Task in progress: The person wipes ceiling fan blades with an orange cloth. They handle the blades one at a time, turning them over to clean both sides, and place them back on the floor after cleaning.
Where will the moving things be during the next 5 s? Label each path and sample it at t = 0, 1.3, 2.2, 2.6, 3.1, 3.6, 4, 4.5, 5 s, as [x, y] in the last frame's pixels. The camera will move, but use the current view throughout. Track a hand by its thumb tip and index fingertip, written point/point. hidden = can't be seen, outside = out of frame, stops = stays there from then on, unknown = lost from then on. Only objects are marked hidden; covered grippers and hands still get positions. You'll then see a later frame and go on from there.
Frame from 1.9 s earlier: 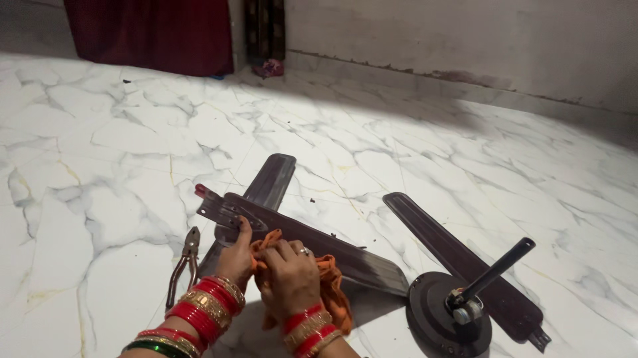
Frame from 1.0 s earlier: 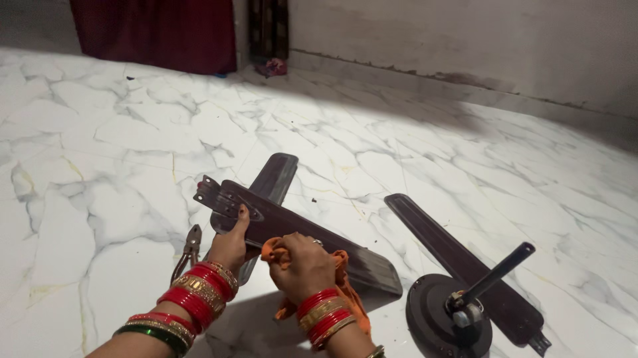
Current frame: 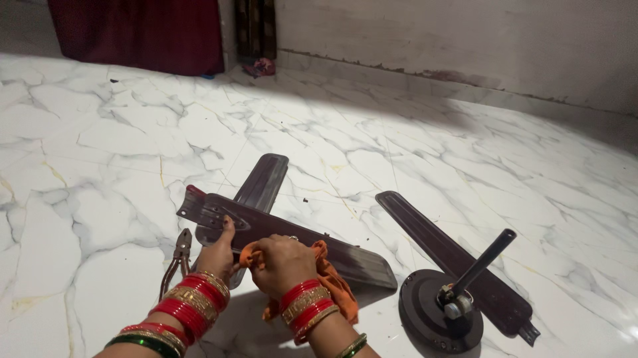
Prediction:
dark brown ceiling fan blade: [294, 235] [297, 249] [297, 241] [292, 239] [248, 247] [255, 256] [252, 259] [251, 259] [248, 269]
orange cloth: [319, 273] [328, 287] [330, 279] [402, 312] [361, 306] [363, 287] [297, 280] [360, 284] [352, 308]
left hand: [226, 218]/[230, 247] [239, 236]/[250, 250] [239, 226]/[248, 242] [238, 211]/[248, 225] [239, 229]/[247, 256] [249, 254]/[246, 266] [240, 253]/[238, 264] [241, 258]/[229, 284] [232, 260]/[231, 265]
right hand: [260, 261]/[260, 252] [289, 290]/[293, 275] [279, 276]/[278, 263] [351, 296]/[358, 278] [320, 301]/[319, 289] [377, 254]/[382, 258] [287, 276]/[294, 258] [348, 273]/[362, 266] [340, 304]/[345, 276]

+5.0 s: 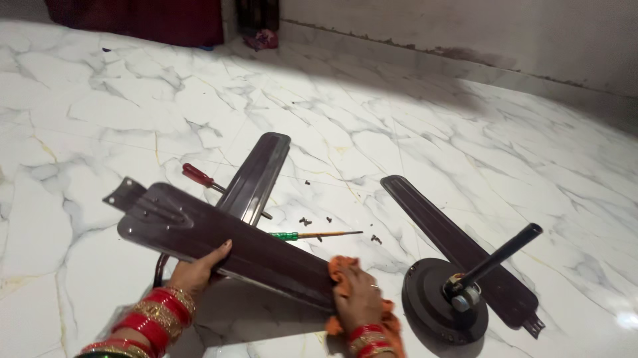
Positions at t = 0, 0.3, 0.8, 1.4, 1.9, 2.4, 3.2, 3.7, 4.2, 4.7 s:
dark brown ceiling fan blade: [246, 253] [245, 252] [249, 250] [252, 229] [261, 221] [268, 230] [261, 227] [265, 213] stops
orange cloth: [351, 293] [350, 291] [351, 296] [301, 282] [303, 269] [363, 299] [360, 303] [330, 285] [320, 267] [304, 246]
left hand: [229, 243]/[229, 248] [227, 245]/[225, 246] [233, 239]/[234, 246] [244, 221]/[245, 231] [257, 218]/[253, 245] [261, 227]/[259, 251] [254, 226]/[243, 261] [266, 217]/[252, 255] [255, 206]/[249, 250] [259, 204]/[256, 242]
right hand: [339, 289]/[345, 261] [337, 276]/[341, 259] [344, 291]/[349, 267] [284, 286]/[294, 269] [275, 267]/[283, 250] [343, 301]/[350, 287] [337, 300]/[340, 286] [318, 280]/[328, 260] [314, 267]/[321, 245] [292, 231]/[303, 217]

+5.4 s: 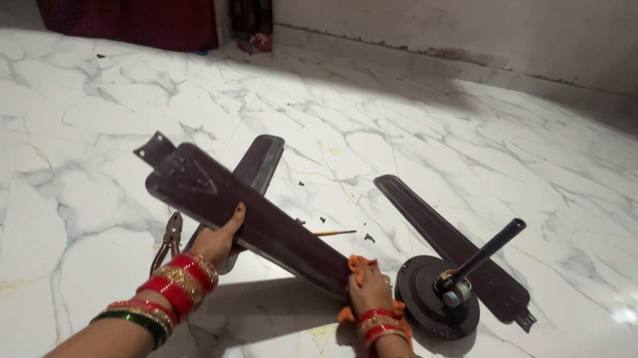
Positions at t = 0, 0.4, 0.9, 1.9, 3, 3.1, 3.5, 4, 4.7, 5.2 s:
orange cloth: [364, 286] [275, 239] [355, 287] [357, 289] [348, 297] [338, 293] [282, 255] [354, 289] [334, 273] [341, 289]
left hand: [241, 208]/[244, 233] [245, 212]/[247, 229] [250, 213]/[250, 231] [251, 218]/[250, 234] [252, 215]/[252, 229] [252, 213]/[254, 223] [258, 212]/[260, 230] [264, 212]/[264, 238] [244, 215]/[244, 245] [245, 214]/[247, 232]
right hand: [353, 276]/[361, 261] [267, 228]/[277, 203] [355, 273]/[356, 262] [352, 277]/[361, 264] [329, 303]/[343, 268] [317, 296]/[332, 259] [262, 259]/[268, 221] [352, 271]/[358, 263] [333, 246]/[331, 236] [339, 271]/[347, 267]

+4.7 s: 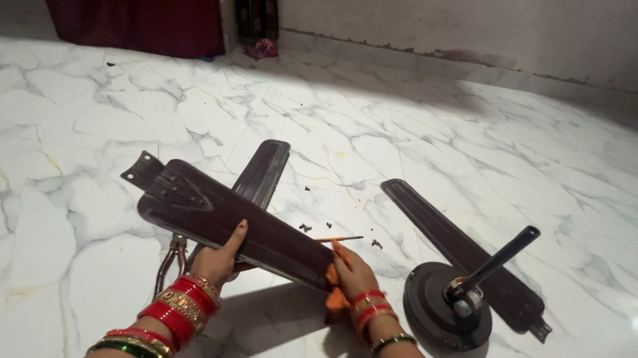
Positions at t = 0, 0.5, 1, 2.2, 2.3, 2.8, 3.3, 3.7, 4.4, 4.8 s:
dark brown ceiling fan blade: [249, 231] [249, 231] [241, 235] [244, 237] [241, 240] [247, 211] [243, 221] [279, 228] [272, 221] [285, 219]
orange cloth: [337, 283] [344, 299] [321, 279] [314, 289] [337, 302] [274, 254] [388, 269] [409, 284] [424, 292] [428, 284]
left hand: [245, 224]/[245, 254] [246, 223]/[248, 241] [239, 229]/[241, 239] [240, 230]/[244, 242] [240, 233]/[244, 245] [248, 213]/[255, 236] [209, 201]/[227, 219] [197, 180]/[148, 204] [196, 183]/[217, 201] [220, 187]/[244, 204]
right hand: [336, 256]/[335, 245] [342, 281]/[351, 277] [318, 261]/[320, 245] [314, 282]/[319, 256] [339, 284]/[343, 268] [267, 266]/[274, 226] [375, 262]/[372, 249] [392, 265]/[388, 258] [408, 268]/[394, 264] [407, 253]/[400, 246]

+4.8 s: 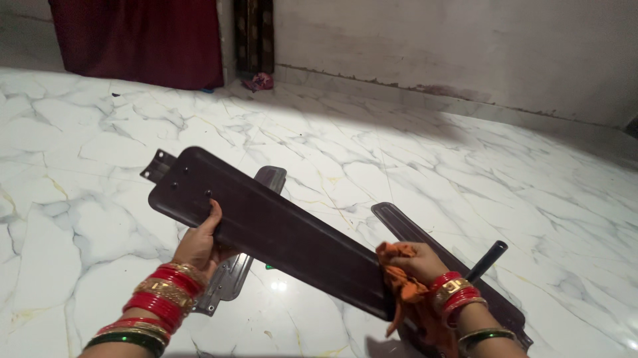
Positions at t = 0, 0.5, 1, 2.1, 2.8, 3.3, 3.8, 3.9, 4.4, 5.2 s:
dark brown ceiling fan blade: [274, 231] [279, 213] [274, 208] [287, 272] [289, 261] [292, 264] [275, 251] [277, 253] [252, 244] [208, 258]
orange cloth: [409, 291] [305, 257] [297, 246] [346, 298] [407, 294] [310, 286] [376, 293] [329, 293] [380, 302] [326, 291]
left hand: [214, 201]/[236, 218] [252, 192]/[275, 222] [238, 182]/[256, 220] [214, 251]/[251, 259] [186, 245]/[218, 269] [195, 258]/[221, 283] [185, 246]/[216, 265] [192, 249]/[224, 266] [160, 236]/[193, 248] [173, 269]/[209, 287]
right hand: [389, 262]/[383, 256] [298, 236]/[300, 216] [296, 215]/[310, 212] [303, 255]/[312, 245] [382, 267]/[394, 253] [253, 297]/[255, 279] [337, 285]/[332, 279] [282, 291]/[279, 284] [332, 285]/[335, 285] [308, 302]/[306, 282]

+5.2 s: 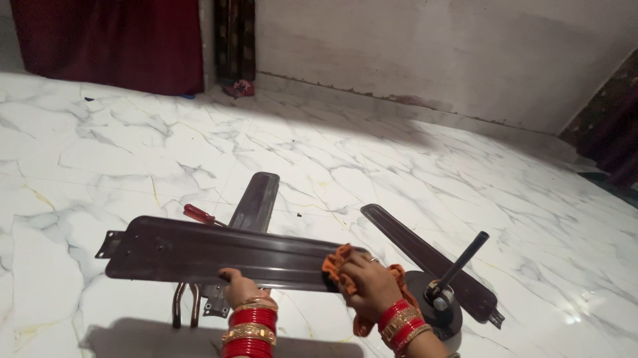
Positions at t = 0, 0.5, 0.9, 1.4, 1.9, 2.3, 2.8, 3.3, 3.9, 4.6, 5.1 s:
dark brown ceiling fan blade: [244, 259] [266, 239] [266, 232] [262, 242] [253, 229] [277, 228] [267, 247] [274, 249] [279, 255] [280, 253] [253, 233]
orange cloth: [359, 278] [338, 270] [341, 267] [352, 279] [359, 282] [333, 245] [366, 288] [348, 269] [347, 286] [364, 281] [396, 283]
left hand: [217, 269]/[245, 285] [244, 246]/[265, 250] [256, 246]/[273, 249] [241, 255]/[255, 266] [230, 238]/[249, 248] [266, 245]/[278, 245] [243, 247]/[260, 264] [244, 255]/[270, 270] [248, 255]/[274, 266] [256, 256]/[281, 267] [240, 243]/[262, 252]
right hand: [344, 289]/[341, 273] [312, 271]/[308, 243] [316, 260]/[321, 238] [323, 276]/[316, 256] [333, 278]/[327, 262] [293, 244]/[290, 224] [338, 272]/[343, 264] [300, 276]/[300, 260] [298, 297]/[299, 279] [312, 284]/[308, 274] [344, 280]/[342, 271]

